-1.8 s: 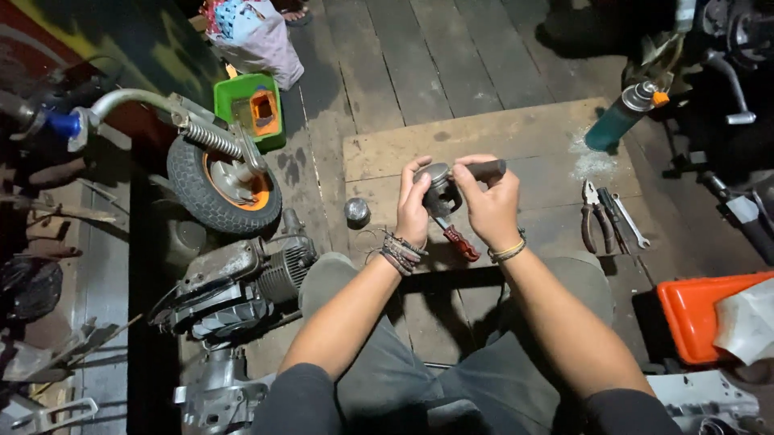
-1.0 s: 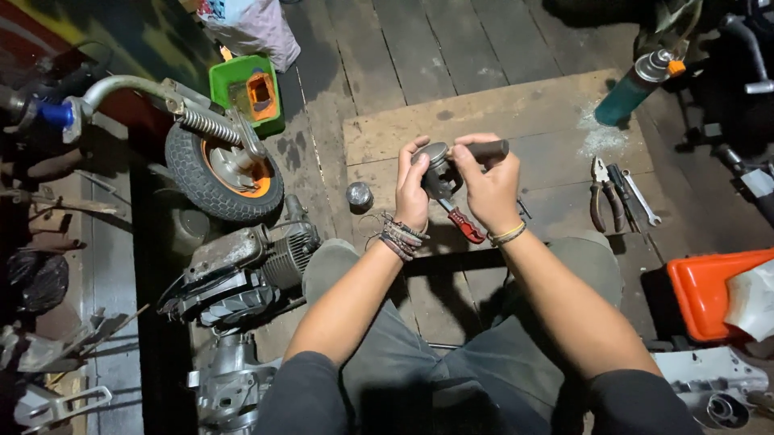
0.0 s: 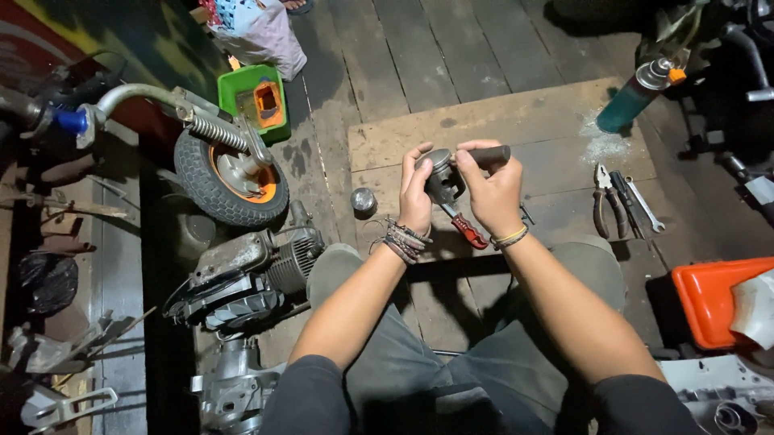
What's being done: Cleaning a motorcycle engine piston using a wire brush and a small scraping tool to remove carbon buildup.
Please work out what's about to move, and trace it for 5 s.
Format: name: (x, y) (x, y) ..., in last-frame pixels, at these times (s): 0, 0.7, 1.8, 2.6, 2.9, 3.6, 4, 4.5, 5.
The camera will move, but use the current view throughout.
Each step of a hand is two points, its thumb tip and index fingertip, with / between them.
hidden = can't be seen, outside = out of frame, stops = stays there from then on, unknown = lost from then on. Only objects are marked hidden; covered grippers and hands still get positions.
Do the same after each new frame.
left hand: (424, 163)/(426, 145) (426, 163)/(429, 146) (427, 156)/(434, 141) (437, 163)/(434, 147) (437, 169)/(430, 147) (440, 167)/(432, 147) (442, 168)/(434, 147) (441, 168)/(434, 146) (435, 163)/(431, 140)

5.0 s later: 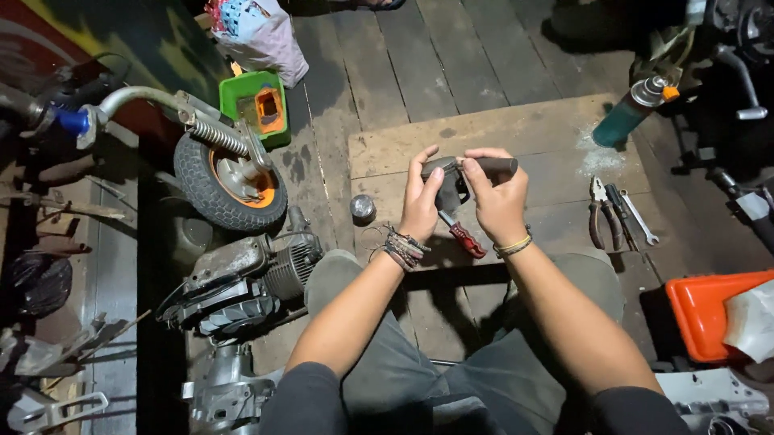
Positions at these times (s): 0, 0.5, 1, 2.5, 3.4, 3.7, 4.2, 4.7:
left hand: (436, 169)/(433, 148) (435, 173)/(437, 152) (431, 171)/(433, 149) (432, 171)/(435, 153) (441, 173)/(440, 152) (441, 171)/(432, 143) (447, 172)/(422, 135) (440, 175)/(416, 138)

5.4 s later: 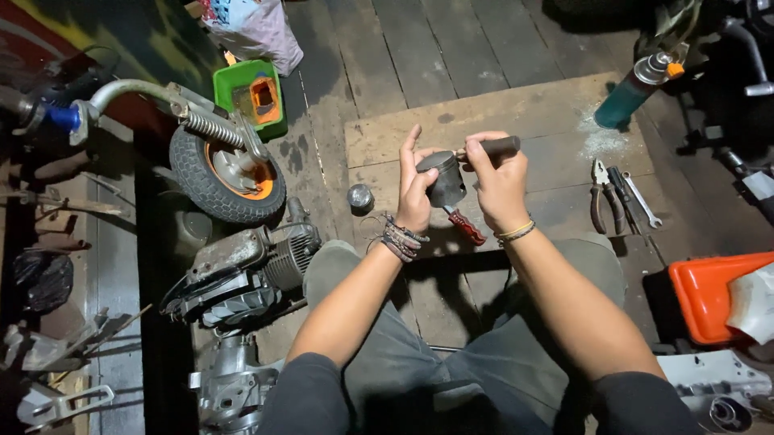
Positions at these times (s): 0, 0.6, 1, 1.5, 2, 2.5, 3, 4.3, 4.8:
left hand: (431, 170)/(415, 128) (426, 168)/(409, 127) (430, 167)/(417, 131) (429, 170)/(417, 130) (425, 156)/(415, 127) (433, 157)/(432, 128) (436, 156)/(426, 127) (441, 160)/(435, 133) (441, 161)/(431, 131)

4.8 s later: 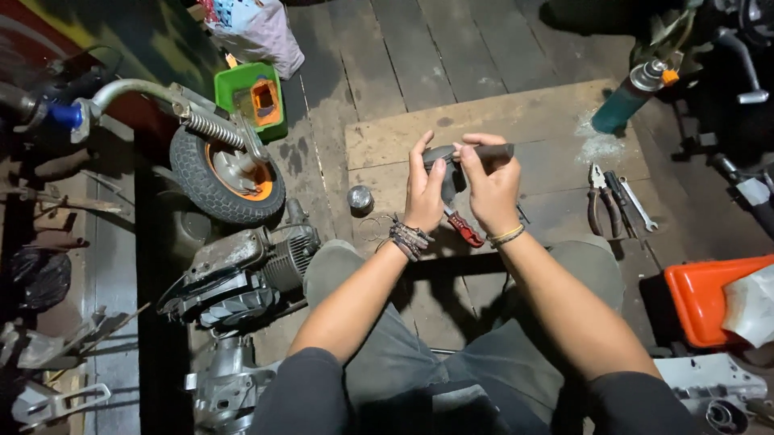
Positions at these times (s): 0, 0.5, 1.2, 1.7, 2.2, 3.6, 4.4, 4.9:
dark-handled scraping tool: (489, 151) (498, 147) (499, 144) (508, 143) (499, 144) (497, 149) stops
left hand: (440, 161)/(430, 131) (434, 160)/(424, 124) (446, 159)/(424, 119) (458, 165)/(435, 123) (448, 162)/(427, 124) (431, 161)/(422, 128) stops
right hand: (464, 145)/(465, 136) (475, 136)/(475, 129) (475, 135)/(475, 134) (488, 132)/(485, 131) (477, 134)/(475, 133) (473, 142)/(472, 141) stops

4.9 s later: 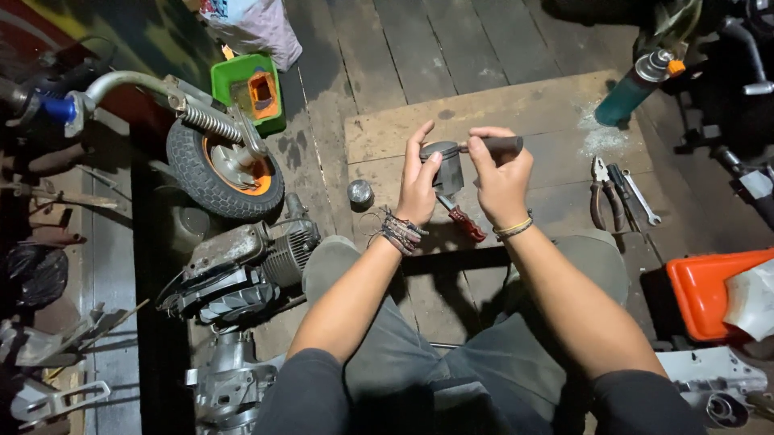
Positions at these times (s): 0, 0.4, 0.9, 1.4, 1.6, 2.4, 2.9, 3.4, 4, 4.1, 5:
left hand: (430, 153)/(425, 120) (434, 154)/(429, 124) (431, 151)/(424, 117) (430, 142)/(418, 113) (422, 139)/(418, 112) (426, 150)/(425, 119) (426, 154)/(422, 120) (433, 155)/(426, 119) (436, 156)/(428, 120) (433, 155)/(425, 120) (429, 154)/(417, 117)
right hand: (473, 137)/(472, 131) (470, 138)/(470, 132) (469, 138)/(468, 132) (486, 129)/(488, 120) (475, 133)/(487, 128) (475, 139)/(490, 136) (469, 138)/(482, 136) (461, 142)/(475, 139) (474, 132)/(483, 131) (468, 137)/(477, 135) (470, 137)/(501, 123)

